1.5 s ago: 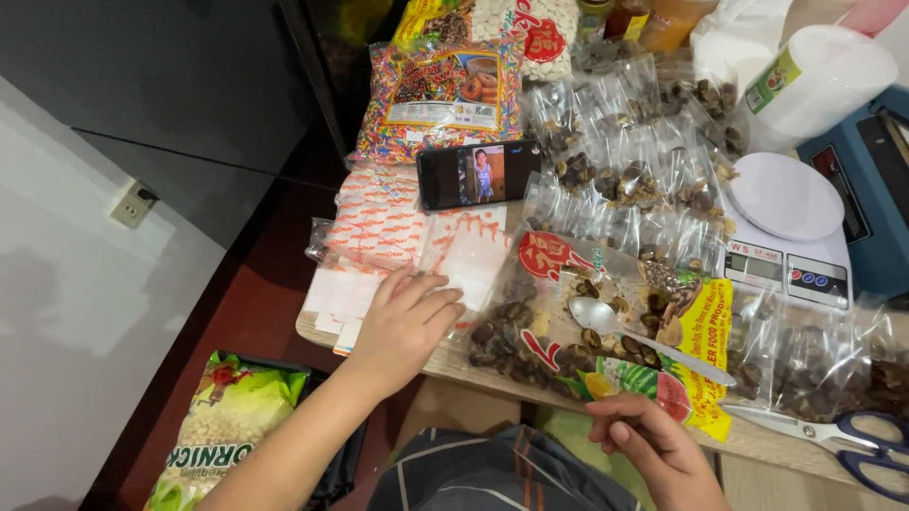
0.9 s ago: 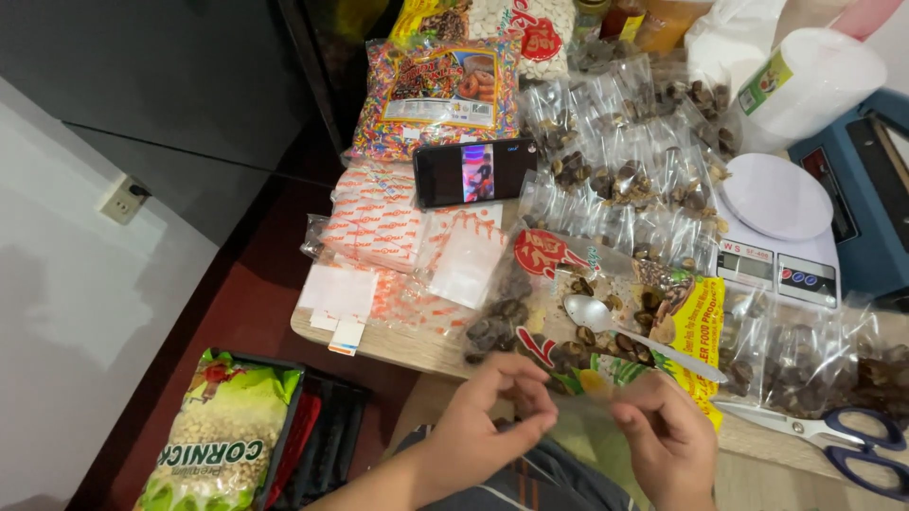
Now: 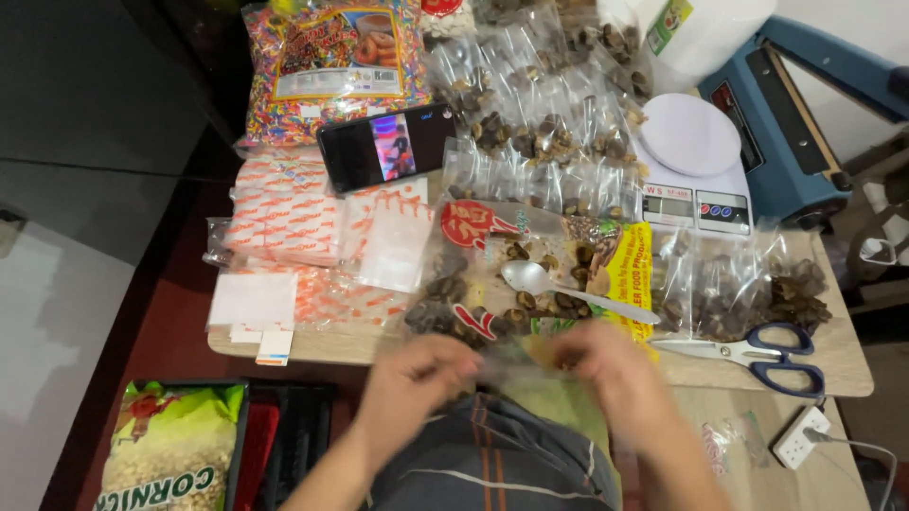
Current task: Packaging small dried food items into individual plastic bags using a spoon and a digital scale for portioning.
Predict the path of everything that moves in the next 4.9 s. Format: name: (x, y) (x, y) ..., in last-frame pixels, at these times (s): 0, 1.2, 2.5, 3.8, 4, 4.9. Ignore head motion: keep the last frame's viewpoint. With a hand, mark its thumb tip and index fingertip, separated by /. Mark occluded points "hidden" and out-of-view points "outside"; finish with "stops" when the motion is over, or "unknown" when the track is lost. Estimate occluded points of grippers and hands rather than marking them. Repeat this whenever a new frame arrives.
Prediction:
metal spoon: (571, 292) (546, 310) (595, 213) (611, 198) (637, 178) (629, 226)
small clear plastic bag: (514, 372) (435, 311) (492, 267) (520, 270) (518, 267) (477, 258)
left hand: (468, 364)/(475, 363) (415, 320)/(428, 312) (464, 263)/(465, 269) (492, 253)/(543, 254) (509, 284)/(539, 253) (478, 277)/(498, 247)
right hand: (582, 357)/(561, 346) (580, 299)/(551, 307) (653, 191)/(613, 203) (679, 186)/(651, 182) (732, 157)/(692, 161) (679, 221)/(659, 214)

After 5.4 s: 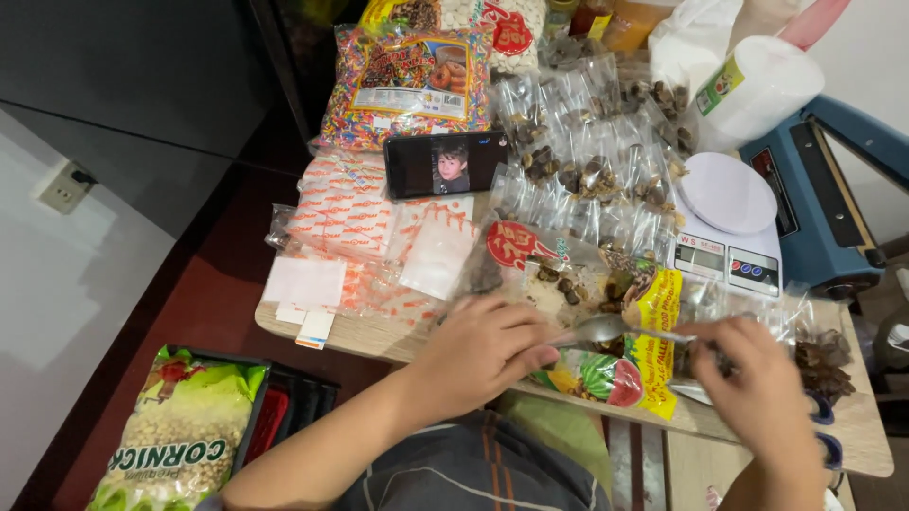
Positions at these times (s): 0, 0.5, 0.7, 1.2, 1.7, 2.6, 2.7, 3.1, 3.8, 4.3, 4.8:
metal spoon: (650, 332) (649, 334) (664, 336) (665, 339) (660, 339) (649, 334) (652, 332) (654, 334) (628, 337) (629, 340) (605, 323)
small clear plastic bag: (537, 355) (523, 219) (540, 163) (621, 60) (601, 83) (521, 109) stops
small clear plastic bag: hidden hidden hidden hidden hidden hidden hidden (435, 262) (435, 262) (437, 262) (553, 377)
left hand: (553, 354)/(564, 341) (540, 198)/(543, 206) (568, 125)/(552, 135) (634, 15)/(634, 26) (601, 54)/(596, 65) (402, 296)/(451, 243) (421, 319)/(438, 279) (438, 321)/(434, 275) (419, 320)/(426, 296) (405, 301)/(412, 296) (510, 372)/(511, 372)
right hand: (697, 353)/(679, 335) (686, 355)/(677, 345) (695, 357)/(689, 347) (695, 360)/(689, 347) (691, 362)/(686, 351) (696, 356)/(690, 350) (698, 354)/(692, 348) (696, 354)/(693, 346) (664, 369)/(653, 344) (660, 370)/(650, 343) (593, 387)/(592, 383)

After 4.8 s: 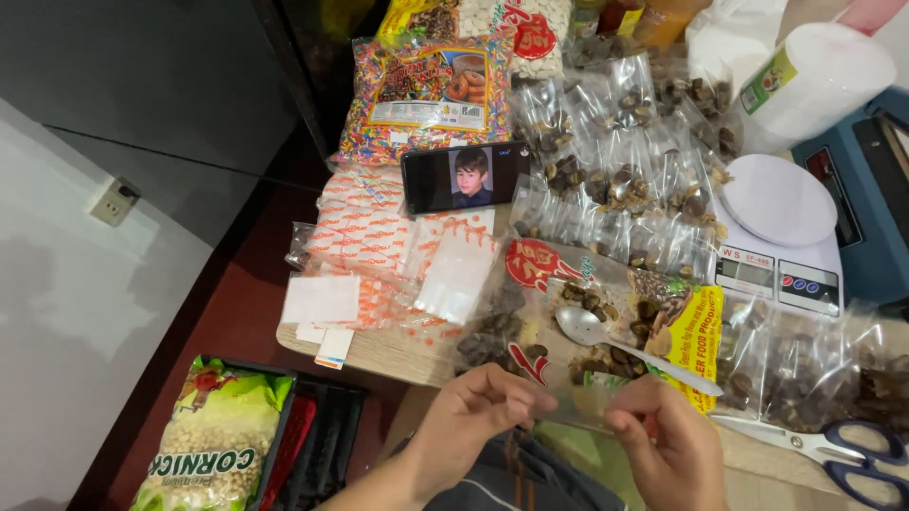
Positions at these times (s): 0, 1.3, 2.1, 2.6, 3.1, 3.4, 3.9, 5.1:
metal spoon: (632, 351) (632, 351) (619, 350) (652, 301) (586, 330) (594, 325) (650, 338) (665, 283)
small clear plastic bag: (571, 409) (562, 419) (569, 442) (555, 436) (549, 428) (549, 427) (510, 357) (540, 311)
left hand: (523, 404)/(526, 402) (516, 394)/(522, 394) (523, 420)/(524, 418) (514, 414)/(518, 412) (510, 409)/(511, 407) (503, 408)/(501, 408) (472, 350)/(473, 356) (510, 293)/(514, 299)
right hand: (615, 422)/(615, 414) (623, 431)/(602, 416) (668, 393)/(682, 371) (704, 352)/(674, 312) (624, 343)/(588, 331) (664, 341)/(621, 327) (724, 349)/(676, 342) (757, 259)/(701, 270)

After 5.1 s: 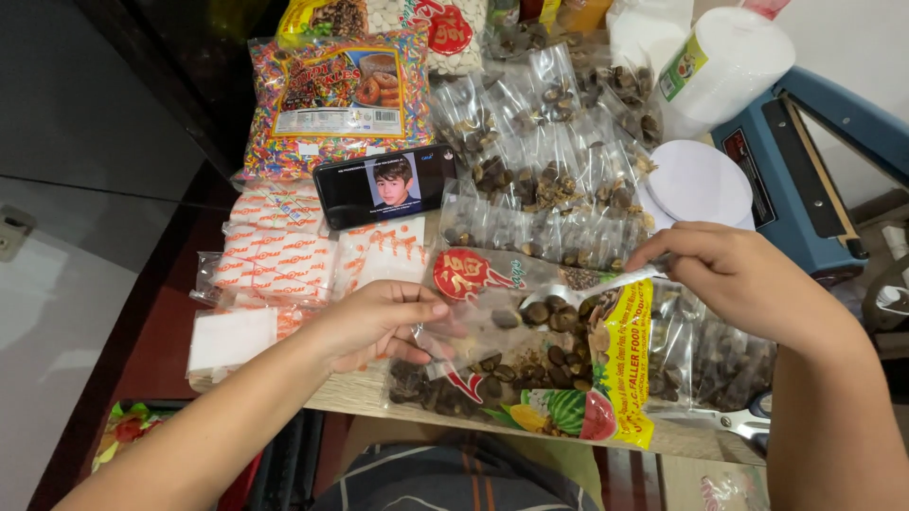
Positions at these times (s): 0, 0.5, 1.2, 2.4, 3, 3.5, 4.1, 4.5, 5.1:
metal spoon: (596, 290) (548, 286) (570, 309) (594, 299) (555, 325) (585, 336) (577, 327) (560, 310) (625, 306)
small clear plastic bag: (477, 326) (483, 317) (454, 382) (462, 369) (455, 373) (425, 372) (435, 378) (449, 375) (458, 352)
left hand: (445, 312)/(451, 317) (455, 332)/(466, 314) (462, 407)/(477, 381) (470, 402)/(482, 353) (468, 403)/(479, 351) (435, 397)/(445, 350) (444, 407)/(456, 356) (459, 412)/(472, 359) (436, 349)/(466, 330)
right hand: (681, 259)/(631, 271) (615, 279)/(581, 270) (618, 329)/(599, 312) (674, 302)/(640, 293) (644, 338)/(613, 322) (624, 331)/(620, 321) (620, 327)/(609, 315) (621, 319)/(617, 304) (683, 317)/(683, 308)

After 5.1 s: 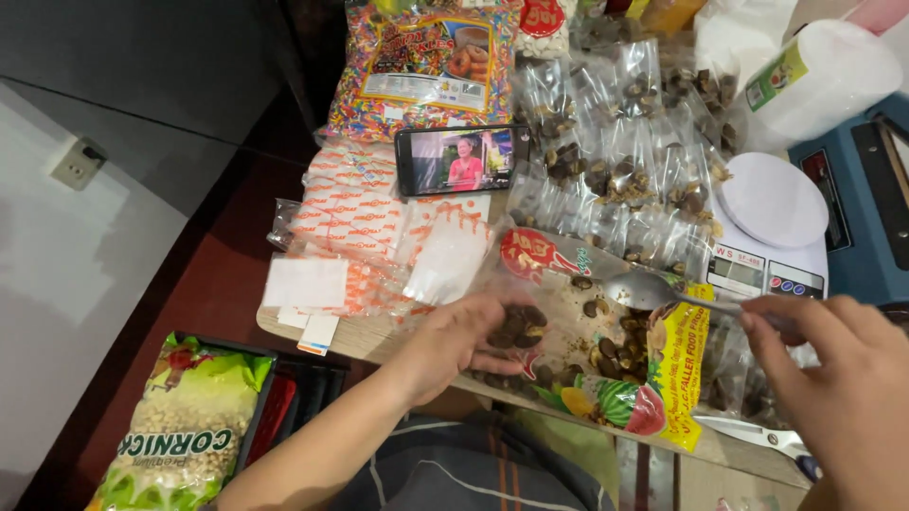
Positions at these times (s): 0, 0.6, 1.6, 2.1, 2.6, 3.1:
metal spoon: (693, 301) (653, 357) (655, 362) (655, 361) (649, 366) (605, 339)
small clear plastic bag: (517, 324) (560, 184) (591, 87) (539, 98) stops
small clear plastic bag: hidden hidden hidden hidden (448, 264) (560, 416)
left hand: (501, 316)/(527, 304) (568, 171)/(580, 155) (555, 55)/(588, 50) (506, 185)/(482, 180) (426, 306)/(432, 306) (501, 395)/(488, 355)
right hand: (751, 320)/(753, 311) (686, 382)/(691, 376) (684, 387)/(689, 377) (688, 385)/(692, 377) (691, 393)/(694, 381) (620, 430)/(600, 375)

